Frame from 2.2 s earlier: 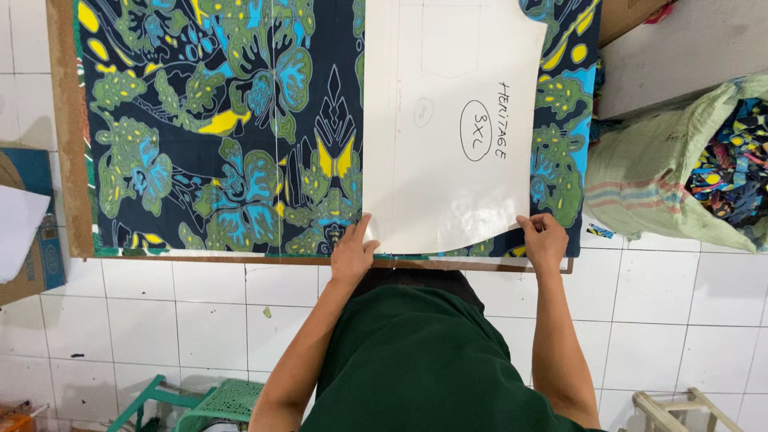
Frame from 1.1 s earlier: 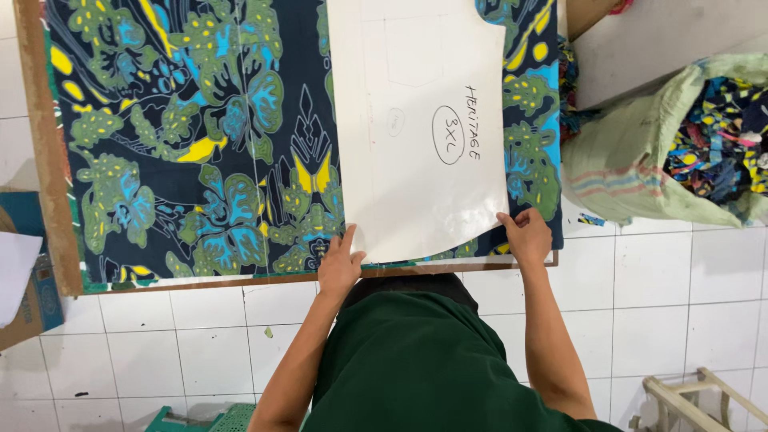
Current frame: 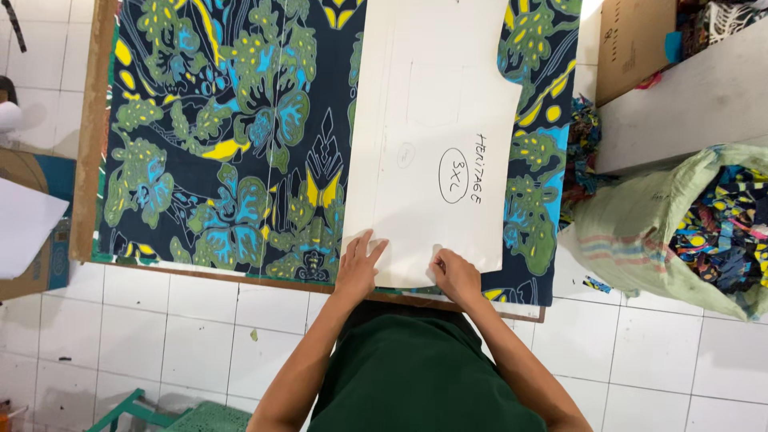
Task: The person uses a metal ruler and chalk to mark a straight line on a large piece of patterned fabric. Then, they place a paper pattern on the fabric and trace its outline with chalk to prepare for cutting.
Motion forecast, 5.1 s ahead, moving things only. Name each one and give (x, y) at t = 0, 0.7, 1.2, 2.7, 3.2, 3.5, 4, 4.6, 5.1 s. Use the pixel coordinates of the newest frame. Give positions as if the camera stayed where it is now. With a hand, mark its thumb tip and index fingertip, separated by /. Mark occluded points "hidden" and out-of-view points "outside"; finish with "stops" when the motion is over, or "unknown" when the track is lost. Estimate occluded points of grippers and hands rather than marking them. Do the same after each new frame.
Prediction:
white tailor's chalk: (436, 250) (399, 233) hidden hidden hidden hidden outside outside (409, 12)
left hand: (372, 274)/(385, 243) (403, 154)/(403, 128) (406, 53)/(405, 31) (398, 40)/(394, 9) (397, 40)/(394, 11) (397, 40)/(394, 13) stops
right hand: (432, 267)/(437, 266) (398, 249)/(400, 247) (393, 246)/(397, 242) outside (415, 12)/(420, 10) unknown

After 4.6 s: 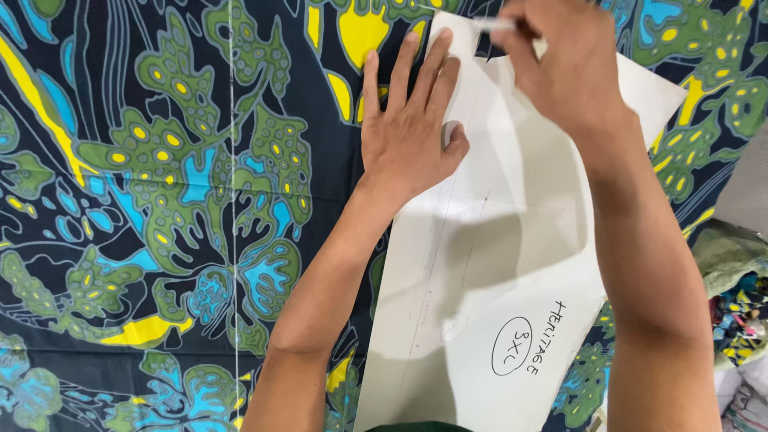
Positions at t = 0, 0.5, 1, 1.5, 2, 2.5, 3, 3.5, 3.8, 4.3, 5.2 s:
white tailor's chalk: (492, 23) (496, 64) (503, 67) (553, 45) (610, 22) outside (739, 98) (687, 51) (662, 74) (661, 128) (660, 219)
left hand: (452, 132)/(449, 63) (459, 139)/(454, 70) (462, 138)/(456, 72) (459, 140)/(454, 73) (459, 139)/(470, 91) (514, 162)/(537, 128) (542, 148)/(562, 105) (603, 106)/(642, 55) (606, 105)/(640, 55) (607, 95)/(653, 44) (587, 224)/(615, 203)
right hand: (508, 40)/(513, 35) (505, 65)/(513, 69) (516, 66)/(525, 69) (589, 34)/(574, 37) (627, 35)/(625, 28) (545, 6)/(557, 3) (734, 106)/(741, 100) (664, 58)/(715, 28) (644, 81)/(673, 67) (631, 194)/(647, 177) (646, 220)/(674, 207)

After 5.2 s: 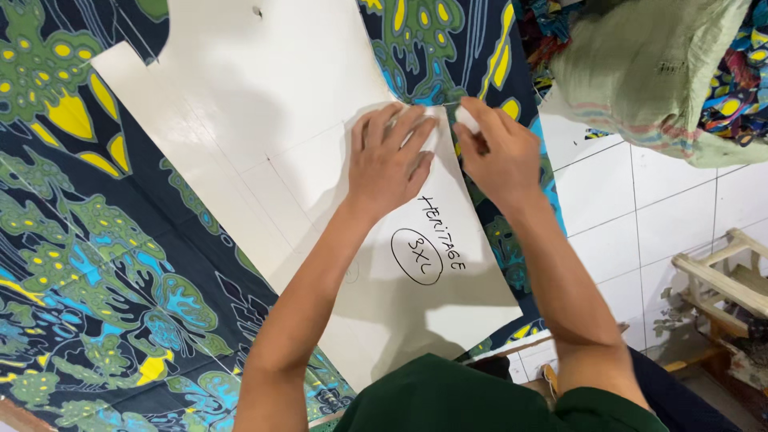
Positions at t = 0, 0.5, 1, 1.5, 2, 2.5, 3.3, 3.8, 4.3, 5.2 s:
white tailor's chalk: (466, 119) (449, 115) (517, 256) (336, 314) (248, 305) (167, 147) (247, 301) (287, 351) (345, 423) hidden
left hand: (423, 158)/(428, 126) (427, 160)/(426, 125) (417, 244)/(421, 221) (324, 377)/(318, 364) (308, 370)/(307, 343) (306, 374)/(301, 347) (216, 285)/(201, 265) unknown
right hand: (459, 126)/(464, 102) (442, 114)/(445, 93) (505, 256)/(519, 235) (334, 322)/(329, 306) (248, 314)/(246, 301) (171, 163)/(167, 151) (244, 309)/(243, 293) (284, 352)/(283, 348) (347, 426)/(345, 419) (322, 429)/(310, 429)

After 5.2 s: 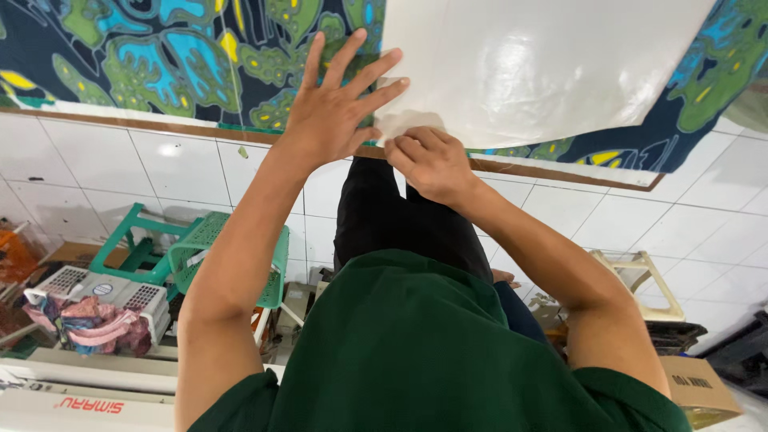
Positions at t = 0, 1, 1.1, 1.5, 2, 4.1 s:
white tailor's chalk: hidden (520, 152) (550, 146) (604, 125) (679, 95) hidden
left hand: (374, 135)/(406, 84) (451, 132)/(475, 113) (454, 130)/(479, 114) (490, 120)/(513, 103) (625, 98)/(665, 84) unknown
right hand: (401, 156)/(393, 143) (537, 162)/(531, 153) (571, 152)/(564, 147) outside/(756, 114) (668, 98)/(700, 72) (489, 104)/(494, 118)

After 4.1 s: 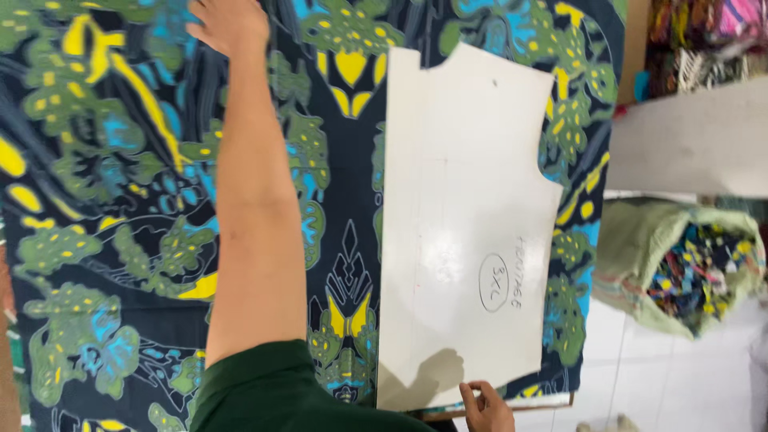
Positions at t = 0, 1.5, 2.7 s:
long metal ruler: hidden (411, 205) (517, 254)
right hand: (464, 388)/(469, 392) (498, 390)/(492, 375) (523, 427)/(519, 427)

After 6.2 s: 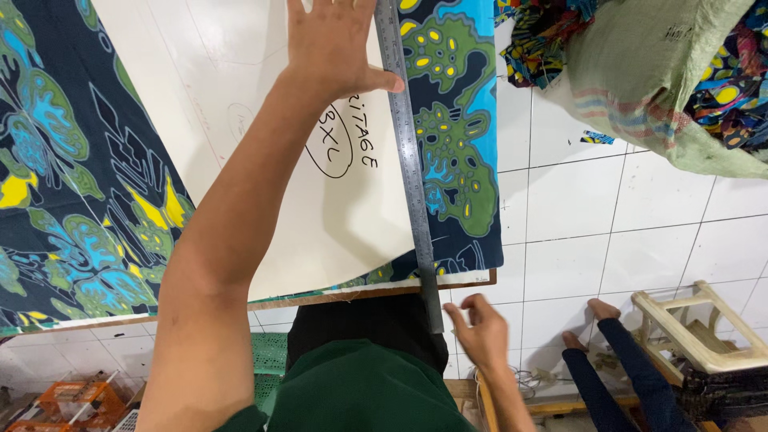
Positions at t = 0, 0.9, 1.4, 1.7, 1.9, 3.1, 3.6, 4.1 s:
long metal ruler: (407, 138) (403, 125) (408, 122) (414, 125) (419, 130) (190, 146) (0, 99) outside
left hand: (395, 89)/outside (392, 96)/outside (401, 81)/(377, 18) (407, 77)/(385, 24) (412, 72)/outside (233, 293)/(239, 249) (126, 221)/(114, 190) (160, 193)/(143, 180)

